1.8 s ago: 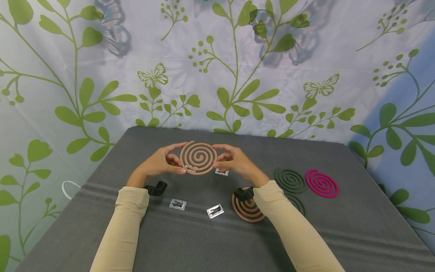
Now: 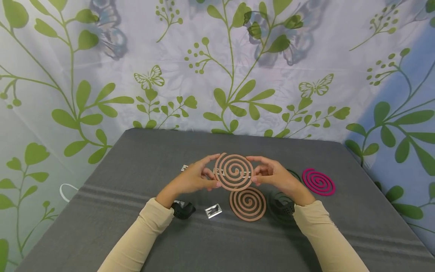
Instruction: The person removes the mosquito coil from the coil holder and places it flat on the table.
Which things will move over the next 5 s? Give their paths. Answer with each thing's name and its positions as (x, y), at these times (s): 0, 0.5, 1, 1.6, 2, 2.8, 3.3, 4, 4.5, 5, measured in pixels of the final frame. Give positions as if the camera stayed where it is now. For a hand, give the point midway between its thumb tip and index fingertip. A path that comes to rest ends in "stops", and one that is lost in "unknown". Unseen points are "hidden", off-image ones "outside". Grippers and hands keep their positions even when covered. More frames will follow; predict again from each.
tan spiral mosquito coil: (234, 172) (247, 176) (262, 183) (277, 187) (288, 191) (306, 200) (313, 202) (322, 208) (325, 209) (324, 211)
left hand: (223, 170) (238, 175) (253, 181) (268, 186) (279, 190) (296, 197) (302, 202) (311, 208) (314, 210) (314, 209)
right hand: (253, 169) (264, 174) (279, 179) (295, 184) (305, 188) (323, 196) (331, 198) (340, 203) (343, 205) (344, 207)

